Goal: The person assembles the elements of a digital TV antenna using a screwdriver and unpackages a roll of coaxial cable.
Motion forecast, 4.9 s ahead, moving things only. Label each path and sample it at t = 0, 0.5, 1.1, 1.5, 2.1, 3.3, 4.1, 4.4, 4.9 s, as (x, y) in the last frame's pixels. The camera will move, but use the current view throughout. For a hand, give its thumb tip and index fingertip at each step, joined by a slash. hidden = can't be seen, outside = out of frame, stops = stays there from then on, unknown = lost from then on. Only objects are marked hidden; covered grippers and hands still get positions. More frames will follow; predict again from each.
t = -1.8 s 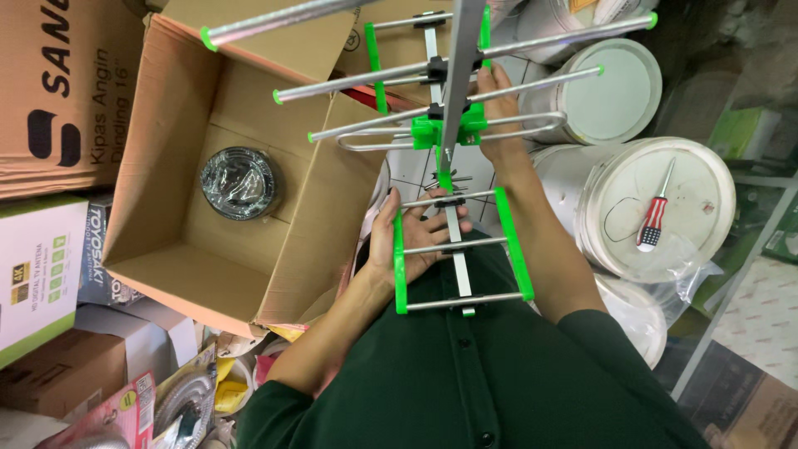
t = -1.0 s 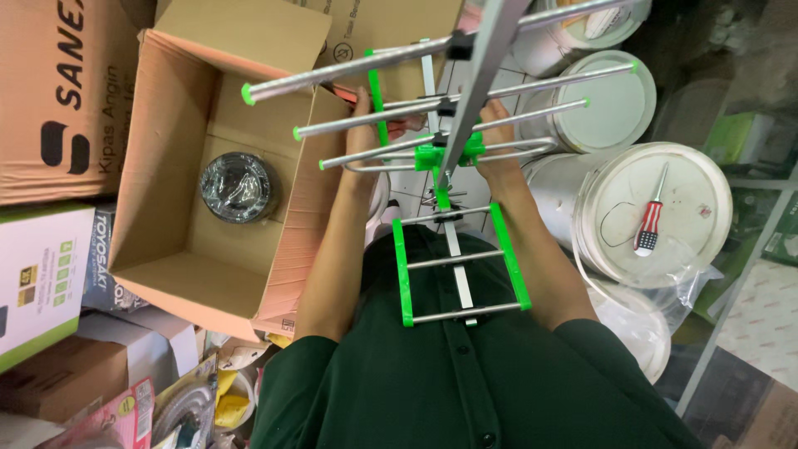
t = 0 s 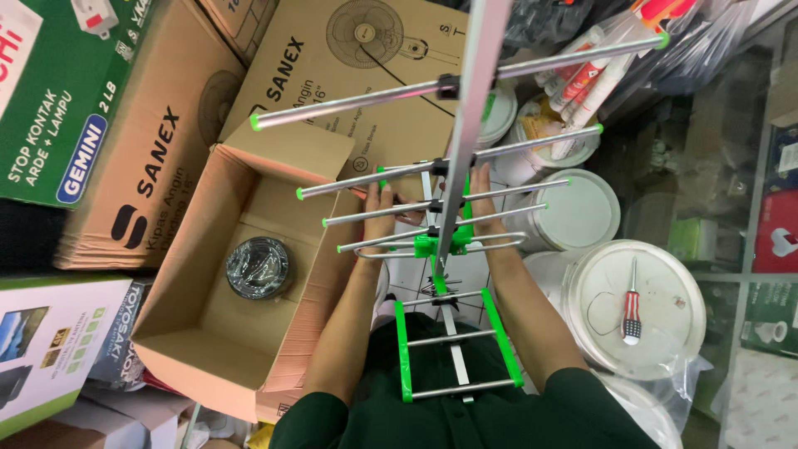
left hand: (389, 188)/(383, 168) (390, 185)/(390, 171) (390, 187)/(391, 173) (397, 188)/(387, 168) (393, 196)/(381, 174) (392, 208)/(409, 202) (394, 208)/(407, 211) stops
right hand: (488, 165)/(452, 162) (488, 162)/(451, 154) (484, 171)/(470, 157) (462, 185)/(468, 166) (457, 203)/(455, 203) (481, 211)/(459, 203) (482, 195)/(454, 195) (479, 196)/(458, 199) (517, 180)/(495, 168)

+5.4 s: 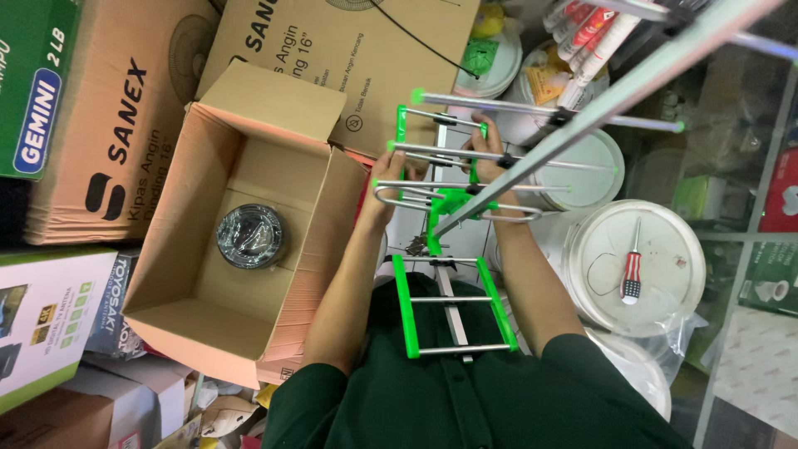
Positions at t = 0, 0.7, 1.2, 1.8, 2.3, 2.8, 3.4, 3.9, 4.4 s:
silver and green TV antenna: (456, 205) (472, 205) (486, 211) (473, 202) (476, 206) (477, 214) (484, 207) stops
left hand: (402, 150)/(409, 160) (387, 97)/(403, 95) (436, 64)/(459, 70) (428, 54)/(444, 62) (443, 67)/(469, 65) (456, 75)/(471, 93) (460, 103)/(470, 104) (463, 106)/(471, 103) (467, 112)/(480, 107)
right hand: (476, 131)/(473, 119) (503, 137)/(506, 123) (517, 137)/(525, 120) (516, 134)/(526, 114) (512, 131)/(524, 114) (515, 134)/(526, 120) (531, 116)/(522, 122) (533, 120)/(519, 126) (557, 119)/(541, 109)

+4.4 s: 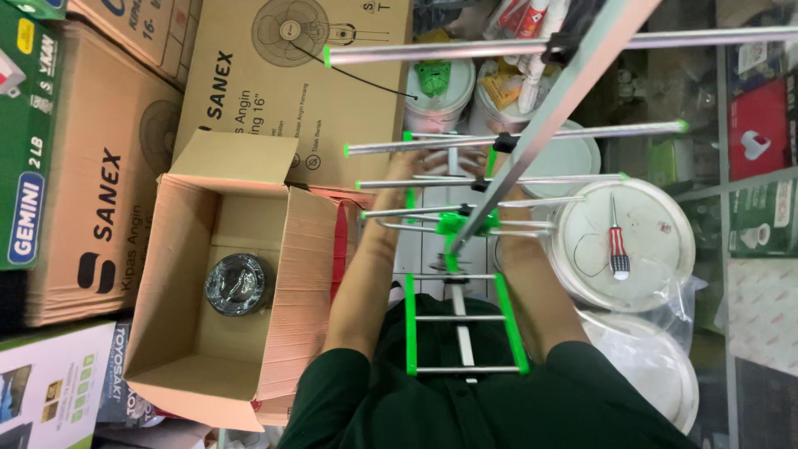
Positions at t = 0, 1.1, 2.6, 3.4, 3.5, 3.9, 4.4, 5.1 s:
silver and green TV antenna: (466, 223) (461, 224) (464, 209) (471, 195) (471, 197) (475, 209) (477, 205) (494, 198)
left hand: (422, 141)/(435, 133) (396, 109)/(427, 115) (404, 157)/(445, 164) (412, 168)/(453, 177) (414, 171)/(450, 181) (415, 176)/(451, 186) (416, 178)/(451, 188) (413, 169)/(432, 179)
right hand: (511, 127)/(497, 120) (481, 147)/(467, 150) (507, 256)/(505, 229) (527, 207)/(543, 165) (513, 193)/(523, 158) (488, 180)/(496, 176) (488, 173)/(498, 173) (569, 258)/(566, 212)

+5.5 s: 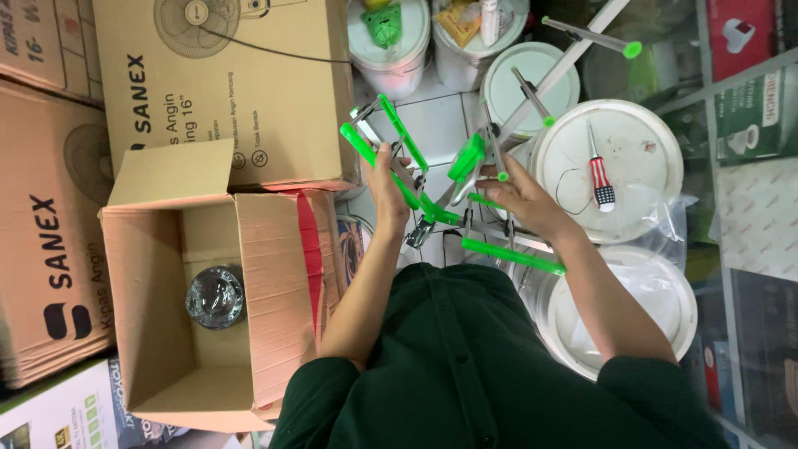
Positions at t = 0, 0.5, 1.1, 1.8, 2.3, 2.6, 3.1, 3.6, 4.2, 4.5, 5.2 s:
silver and green TV antenna: (468, 160) (458, 170) (440, 181) (449, 194) (422, 195) (427, 178) (395, 167) (381, 166) stops
left hand: (384, 148)/(373, 136) (398, 198)/(352, 179) (431, 258)/(348, 236) (411, 304)/(395, 288) (407, 300)/(388, 284) (381, 304)/(365, 291) (395, 271)/(380, 243) (401, 263)/(381, 235) (395, 257)/(385, 236) (388, 252)/(379, 236) (378, 250)/(372, 235)
right hand: (492, 193)/(496, 152) (455, 233)/(462, 172) (424, 206)/(441, 173) (435, 221)/(436, 182) (419, 223)/(409, 207) (420, 205)/(416, 197) (383, 200)/(378, 191) (365, 197)/(368, 192) (392, 211)/(385, 211) (395, 221)/(387, 220) (404, 221)/(397, 202)

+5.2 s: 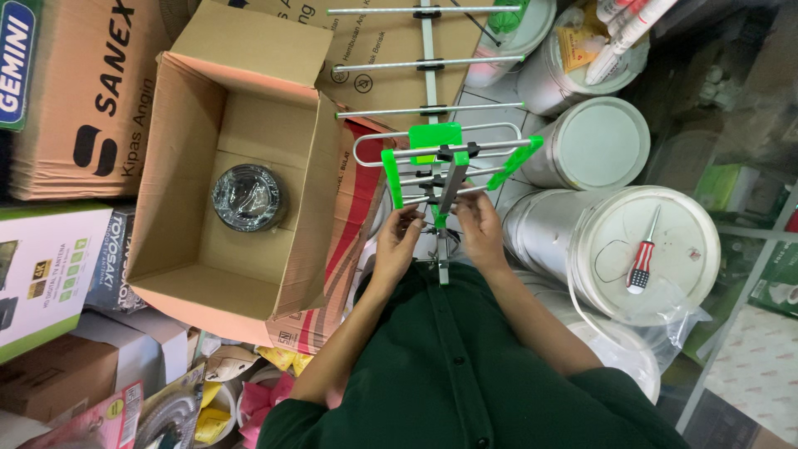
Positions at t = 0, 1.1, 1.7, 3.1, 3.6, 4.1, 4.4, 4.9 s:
silver and green TV antenna: (435, 143) (405, 141) (375, 154) stops
plastic-wrapped black cable coil: (247, 198) (247, 198) (247, 198) (248, 183) (324, 205) (431, 239) (443, 225) (455, 232)
left hand: (419, 222)/(418, 205) (383, 272)/(380, 250) (147, 280)/(120, 252) (59, 267)/(0, 225) (188, 318)/(122, 282) (371, 332)/(348, 252) (416, 298)/(405, 241) (414, 284)/(426, 256)
right hand: (461, 206)/(460, 185) (420, 245)/(416, 232) (136, 271)/(113, 243) (69, 277)/outside (214, 305)/(196, 251) (424, 306)/(426, 247) (488, 269)/(471, 238) (502, 281)/(487, 243)

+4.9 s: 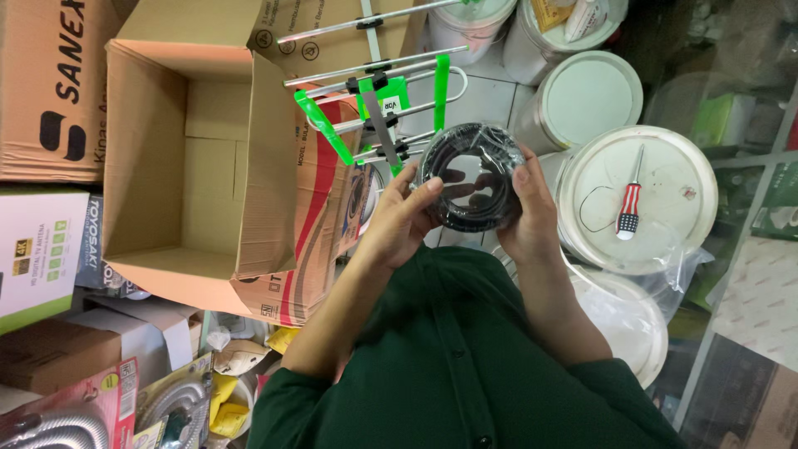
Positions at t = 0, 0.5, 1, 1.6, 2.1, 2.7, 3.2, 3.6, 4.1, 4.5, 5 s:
silver and green TV antenna: (383, 100) (383, 100) (383, 100) (383, 100) (383, 100) (383, 100) (380, 72) (391, 93) (396, 97) (401, 103) (411, 122)
plastic-wrapped black cable coil: (471, 177) (475, 176) (452, 193) (472, 196) (512, 206) (522, 207) (478, 226) (471, 221) (469, 218) (459, 220) (467, 239)
left hand: (434, 182)/(443, 162) (438, 178)/(446, 156) (414, 159)/(458, 159) (433, 156)/(472, 150) (510, 192)/(500, 145) (343, 161)/(345, 147) (306, 93)/(307, 81) (331, 27)/(329, 19) (379, 20)/(357, 21) (379, 24)/(365, 35) (390, 42)/(376, 52)
right hand: (524, 168)/(505, 142) (522, 172)/(518, 140) (488, 201)/(501, 142) (507, 214)/(492, 151) (519, 177)/(497, 164) (539, 131)/(489, 144) (444, 124)/(408, 127) (442, 132)/(410, 147) (442, 127)/(410, 144) (438, 136)/(415, 148) (449, 154)/(429, 157)

